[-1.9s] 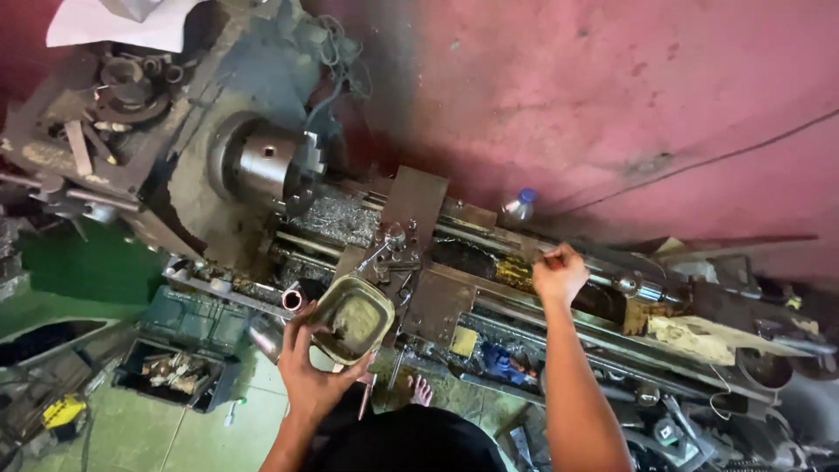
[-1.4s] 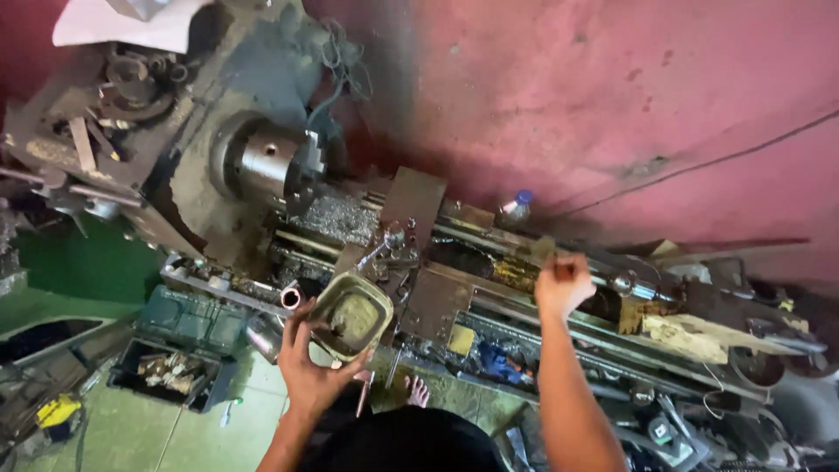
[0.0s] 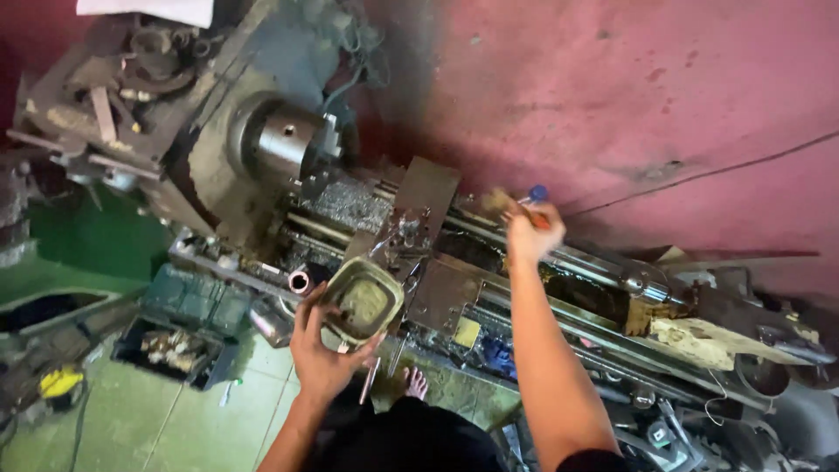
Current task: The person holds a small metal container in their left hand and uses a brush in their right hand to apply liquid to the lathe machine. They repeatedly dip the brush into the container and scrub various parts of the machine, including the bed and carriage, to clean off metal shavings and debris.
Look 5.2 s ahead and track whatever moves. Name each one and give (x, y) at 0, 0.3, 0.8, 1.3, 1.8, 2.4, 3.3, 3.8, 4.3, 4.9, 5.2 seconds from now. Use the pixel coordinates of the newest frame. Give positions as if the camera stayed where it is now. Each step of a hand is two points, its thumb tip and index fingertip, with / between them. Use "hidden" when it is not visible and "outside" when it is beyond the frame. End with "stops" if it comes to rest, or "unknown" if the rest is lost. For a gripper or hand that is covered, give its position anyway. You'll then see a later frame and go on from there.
orange-handled paintbrush: (516, 210) (466, 180) (458, 167) (433, 159) (433, 167) (463, 182) (460, 260) (556, 253) (548, 273) (553, 270) (574, 245)
right hand: (507, 198)/(524, 207) (471, 190)/(463, 183) (465, 173)/(458, 170) (442, 166)/(431, 163) (436, 176)/(432, 175) (462, 183)/(460, 184) (464, 259)/(471, 253) (554, 248)/(560, 257) (548, 282)/(549, 278) (560, 271)/(557, 269) (578, 252)/(572, 247)

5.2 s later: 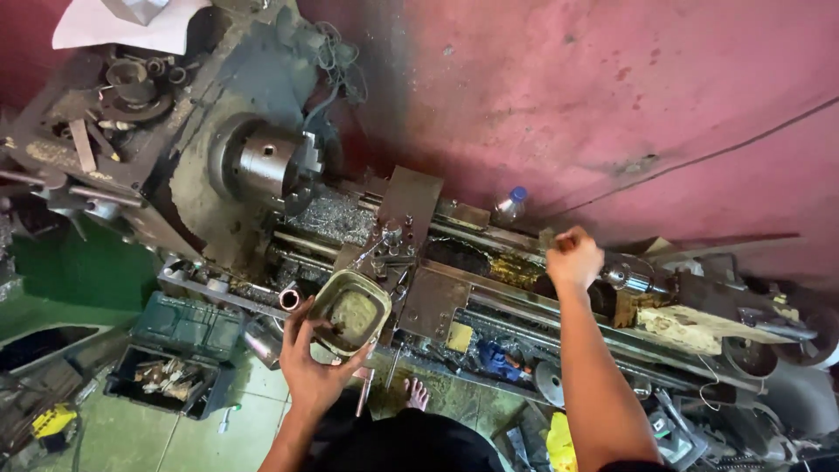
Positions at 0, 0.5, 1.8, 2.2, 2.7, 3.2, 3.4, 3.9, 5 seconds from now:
small square metal container: (349, 312) (349, 311) (342, 308) (331, 320) (308, 325) (315, 329) (320, 328) (277, 341) (292, 362)
orange-handled paintbrush: (557, 241) (509, 234) (373, 168) (383, 177) (402, 196) (445, 234) (443, 257) (362, 306) (302, 391)
left hand: (367, 345)/(329, 324) (366, 342)/(329, 320) (362, 335)/(328, 317) (355, 354)/(311, 333) (333, 357)/(289, 345) (337, 369)/(293, 339) (337, 371)/(295, 320) (291, 384)/(255, 346) (306, 407)/(258, 367)
right hand: (561, 248)/(555, 243) (511, 233)/(517, 231) (388, 173)/(374, 168) (377, 190)/(378, 181) (397, 208)/(401, 199) (435, 238)/(438, 236) (431, 255)/(441, 263) (379, 326)/(358, 320) (304, 403)/(288, 404)

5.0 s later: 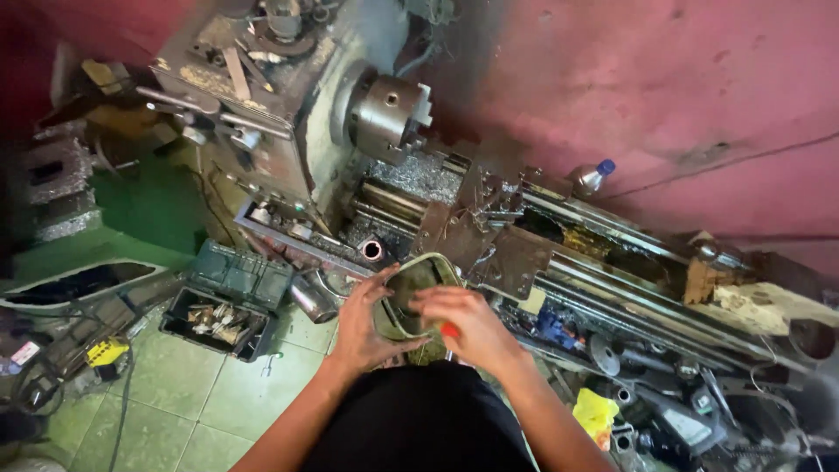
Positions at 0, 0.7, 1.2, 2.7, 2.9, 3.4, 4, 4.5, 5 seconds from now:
small square metal container: (419, 294) (412, 297) (396, 288) (389, 288) (394, 285) (393, 287) (395, 290) (390, 296) (404, 296)
orange-handled paintbrush: (434, 319) (438, 307) (479, 257) (480, 276) (480, 266) (476, 254) (534, 240) (530, 247) (512, 252)
left hand: (429, 336)/(392, 295) (421, 341)/(390, 306) (410, 325)/(363, 293) (404, 325)/(358, 297) (408, 324)/(364, 289) (407, 323)/(365, 286) (409, 329)/(368, 292) (405, 337)/(362, 301) (416, 334)/(377, 298)
right hand: (434, 330)/(424, 328) (422, 317)/(430, 311) (478, 263)/(474, 263) (480, 288)/(478, 286) (477, 273)/(476, 278) (487, 271)/(473, 261) (534, 238)/(528, 244) (530, 253)/(524, 250) (525, 269)/(505, 264)

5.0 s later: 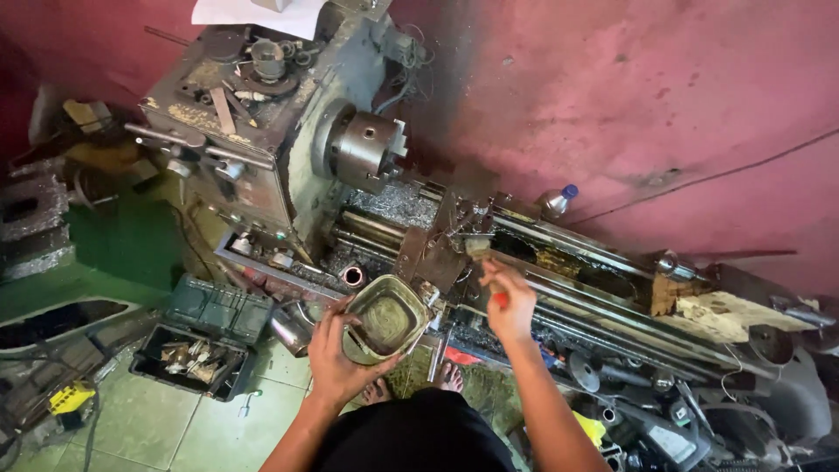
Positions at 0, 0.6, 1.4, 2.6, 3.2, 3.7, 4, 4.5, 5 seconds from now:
small square metal container: (387, 317) (394, 319) (422, 291) (417, 301) (425, 305) (423, 307) (426, 309) (420, 300) (422, 298)
orange-handled paintbrush: (489, 273) (480, 279) (501, 283) (484, 288) (441, 312) (452, 318) (447, 313) (448, 316) (444, 327)
left hand: (400, 355)/(360, 321) (406, 360)/(367, 323) (436, 331)/(396, 302) (428, 341)/(391, 310) (432, 348)/(397, 318) (425, 354)/(395, 322) (434, 351)/(409, 321) (422, 339)/(401, 320) (424, 338)/(398, 316)
right hand: (502, 288)/(483, 284) (476, 283)/(481, 281) (499, 278)/(508, 282) (482, 287)/(491, 294) (428, 318)/(438, 318) (435, 329)/(441, 326) (457, 326)/(453, 319) (439, 319)/(441, 322) (431, 334)/(436, 331)

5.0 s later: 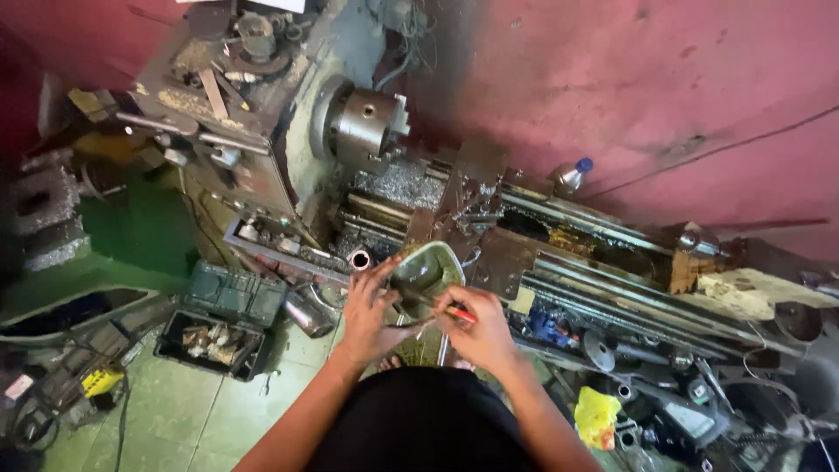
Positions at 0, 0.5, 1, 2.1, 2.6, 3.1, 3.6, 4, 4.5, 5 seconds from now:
small square metal container: (425, 281) (429, 277) (386, 271) (375, 268) (344, 259) (351, 263) (372, 267) (412, 271) (468, 292) (503, 302)
orange-handled paintbrush: (448, 309) (455, 306) (482, 264) (467, 259) (477, 254) (461, 272) (472, 262) (501, 259) (508, 296) (545, 306)
left hand: (429, 320)/(401, 300) (431, 316)/(409, 295) (403, 310)/(354, 278) (397, 302)/(346, 280) (374, 286)/(316, 279) (376, 289)/(323, 284) (393, 295)/(342, 283) (431, 307)/(385, 286) (486, 329)/(448, 299) (392, 280)/(370, 262)
right hand: (435, 317)/(440, 314) (438, 304)/(448, 305) (473, 260)/(486, 268) (450, 270)/(456, 267) (471, 260)/(471, 260) (448, 274)/(458, 276) (459, 263)/(471, 262) (494, 258)/(507, 259) (497, 289)/(508, 289) (530, 298)/(513, 294)

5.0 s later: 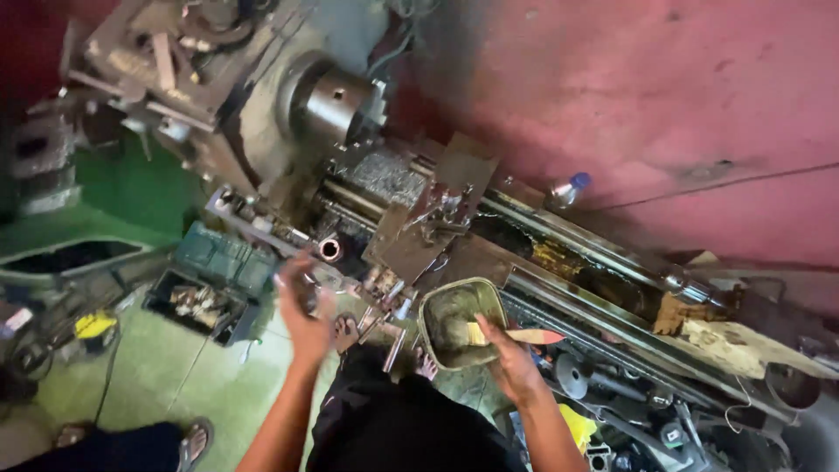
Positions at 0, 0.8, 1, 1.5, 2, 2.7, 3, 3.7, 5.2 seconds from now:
small square metal container: (463, 323) (450, 285) (457, 304) (468, 332) (463, 312) (455, 284) (438, 296) (451, 273) (439, 283)
orange-handled paintbrush: (506, 336) (493, 301) (501, 321) (504, 350) (502, 329) (496, 298) (479, 305) (495, 285) (486, 287)
dark plastic oil bottle: (337, 250) (345, 248) (346, 248) (349, 247) (321, 235) (384, 259) (362, 259) (367, 236) (379, 216)
left hand: (328, 287)/(312, 264) (353, 267)/(323, 241) (347, 276)/(325, 236) (327, 233)/(330, 253) (329, 253)/(303, 230) (403, 298)/(401, 249) (390, 279)/(387, 263) (415, 242)/(413, 252) (444, 238)/(435, 235)
right hand: (488, 324)/(478, 315) (464, 286)/(460, 278) (482, 355)/(470, 300) (482, 345)/(479, 327) (479, 315)/(475, 306) (478, 274)/(488, 286) (456, 283)/(463, 288) (471, 258)/(487, 277) (459, 263)/(465, 273)

